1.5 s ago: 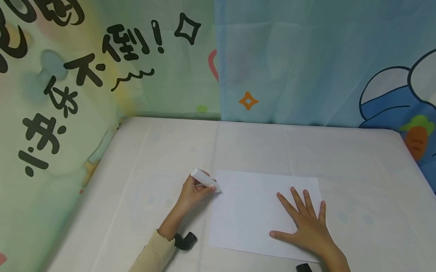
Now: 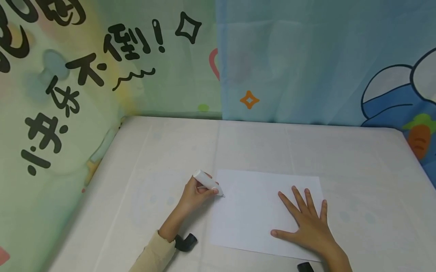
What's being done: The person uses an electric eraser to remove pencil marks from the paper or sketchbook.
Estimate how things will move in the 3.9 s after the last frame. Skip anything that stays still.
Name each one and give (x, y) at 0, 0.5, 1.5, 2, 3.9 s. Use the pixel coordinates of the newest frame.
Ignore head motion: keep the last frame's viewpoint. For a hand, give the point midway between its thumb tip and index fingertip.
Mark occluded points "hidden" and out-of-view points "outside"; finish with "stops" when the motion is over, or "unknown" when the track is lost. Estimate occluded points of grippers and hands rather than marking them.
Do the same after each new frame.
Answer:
white electric eraser: (207, 182) (206, 179) (206, 176) (206, 173) hidden
left hand: (228, 181) (228, 179) (227, 175) (228, 172) unknown

